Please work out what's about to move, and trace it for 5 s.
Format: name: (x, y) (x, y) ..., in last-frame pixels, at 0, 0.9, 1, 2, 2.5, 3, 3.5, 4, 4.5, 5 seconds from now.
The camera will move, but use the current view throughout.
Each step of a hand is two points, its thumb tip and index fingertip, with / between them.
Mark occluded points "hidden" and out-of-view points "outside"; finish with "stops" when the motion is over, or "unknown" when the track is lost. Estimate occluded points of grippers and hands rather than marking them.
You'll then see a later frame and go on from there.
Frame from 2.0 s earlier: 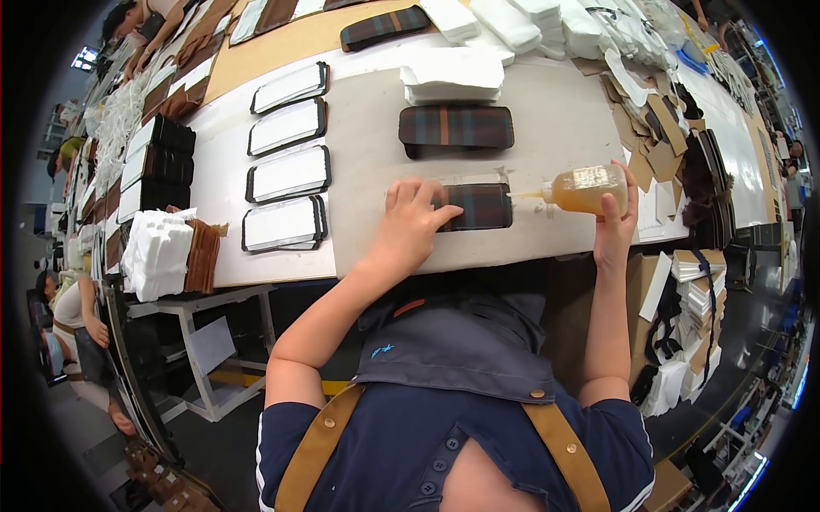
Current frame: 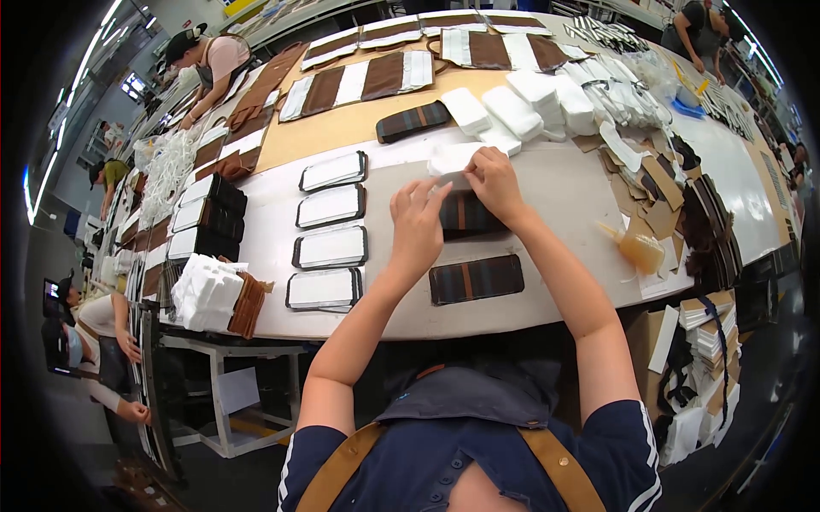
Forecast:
thin white padding sheet: (457, 157) (472, 234) (473, 236) (476, 278) stops
left hand: (432, 214)/(449, 187) (466, 237)/(477, 227) (465, 238)/(476, 226) (445, 295)/(429, 293) (447, 295)/(432, 295) (448, 292)/(444, 272) (448, 293)/(449, 276) (441, 292)/(448, 277) (465, 321)/(455, 278) (451, 319)/(435, 279)
right hand: (466, 173)/(472, 172) (501, 261)/(507, 238) (510, 256)/(517, 232) (506, 280)/(522, 280) (507, 280)/(522, 279) (512, 277)/(523, 276) (512, 275)/(515, 263) (512, 276)/(515, 260) (507, 297)/(516, 257) (566, 297)/(581, 264)

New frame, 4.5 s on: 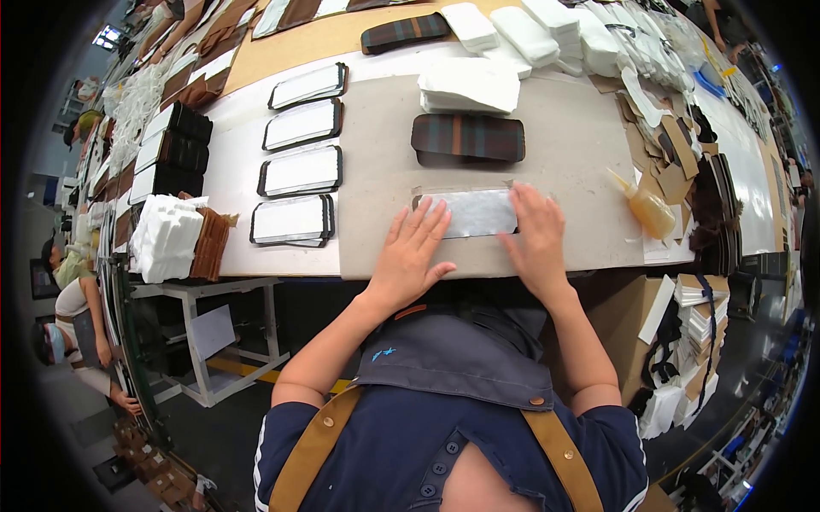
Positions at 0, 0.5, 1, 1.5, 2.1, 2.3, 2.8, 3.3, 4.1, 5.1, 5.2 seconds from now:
white rectangular card: hidden hidden hidden hidden hidden hidden (556, 147) (540, 124) stops
white rectangular card: (656, 308) (656, 308) (660, 302) (671, 304) (549, 221) (549, 228) (516, 191) (512, 176) (517, 180) (524, 196) (520, 195)
left hand: (452, 260)/(443, 210) (435, 257)/(419, 210) (493, 271)/(504, 251) (531, 317)/(545, 315) (548, 248)/(549, 230) (548, 238)/(548, 216) (520, 194)/(520, 177) (514, 175)/(510, 164) (517, 178)/(514, 167) (522, 195)/(521, 181) (519, 194)/(518, 180)
right hand: (500, 236)/(516, 193) (566, 246)/(587, 211) (647, 314)/(660, 307) (667, 318)/(672, 314) (547, 259)/(553, 237) (548, 251)/(554, 226) (569, 153)/(576, 160) (528, 161)/(536, 155) (574, 127)/(580, 132) (572, 171)/(567, 152) (576, 170)/(570, 153)

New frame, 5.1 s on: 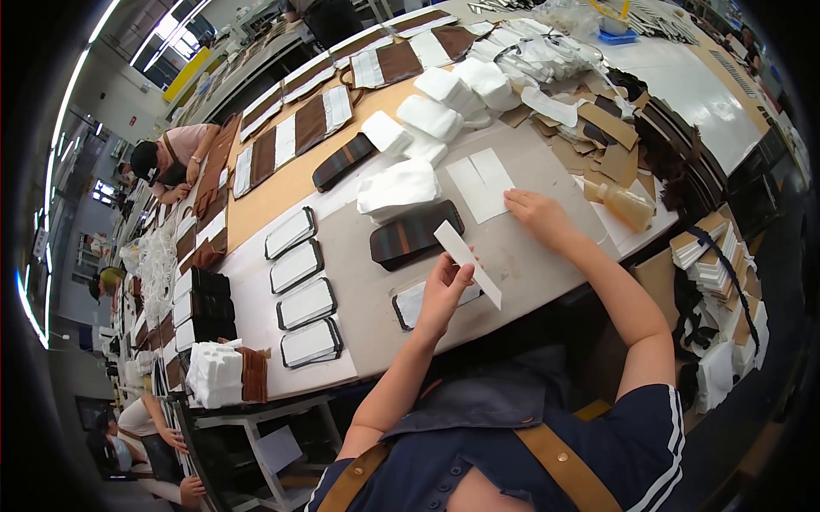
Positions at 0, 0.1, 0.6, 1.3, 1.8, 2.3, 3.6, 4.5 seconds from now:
white rectangular card: (468, 264) (464, 264) (470, 267) (473, 244) (474, 260) (477, 266) (538, 160) (538, 162)
left hand: (471, 261)/(472, 248) (468, 262)/(469, 248) (473, 265)/(474, 251) (481, 248)/(479, 239) (475, 256)/(476, 242) (481, 265)/(479, 248) (493, 334)/(492, 312) (488, 330)/(484, 337)
right hand: (520, 212)/(508, 198) (523, 210)/(512, 198) (525, 208)/(518, 200) (487, 264)/(486, 248) (530, 159)/(537, 162) (523, 168)/(532, 163) (542, 156)/(553, 147) (673, 259)/(673, 273)

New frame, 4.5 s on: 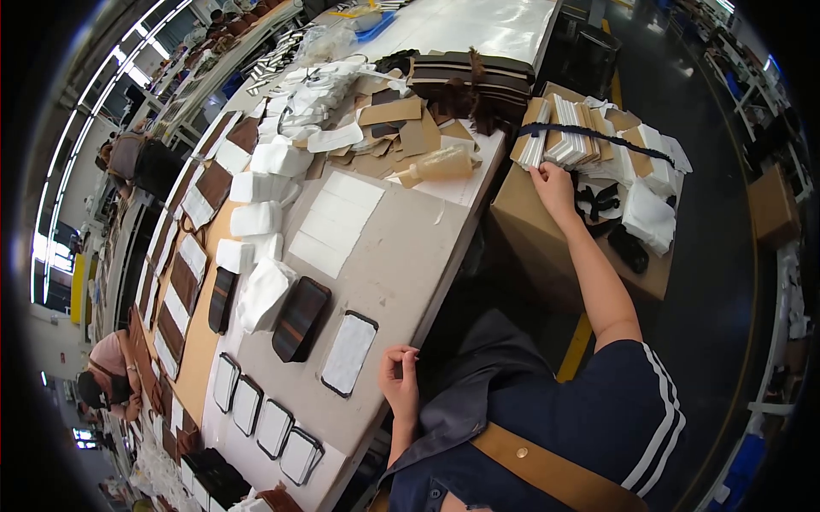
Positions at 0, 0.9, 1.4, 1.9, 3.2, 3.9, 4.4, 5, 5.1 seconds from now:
small bunch of white cards: hidden (553, 158) (454, 208) (382, 307) (384, 333) (385, 324) (390, 329) stops
white rectangular card: hidden hidden hidden hidden (367, 291) (350, 299) stops
white rectangular card: hidden hidden hidden hidden hidden (314, 351) (366, 273) (344, 289) (314, 300)
left hand: (409, 350)/(411, 358) (409, 348)/(411, 355) (433, 320)/(430, 296) (400, 314)/(386, 291) (399, 339)/(381, 318) (399, 329)/(386, 307) (404, 339)/(388, 315) (408, 336)/(390, 312) (410, 333)/(393, 311)
right hand: (529, 167)/(540, 177) (561, 160)/(568, 173) (504, 233)/(521, 238) (425, 334)/(435, 324) (397, 279)/(402, 266) (396, 304)/(402, 298) (407, 239)/(413, 233) (394, 256)/(396, 239) (390, 292)/(391, 274)

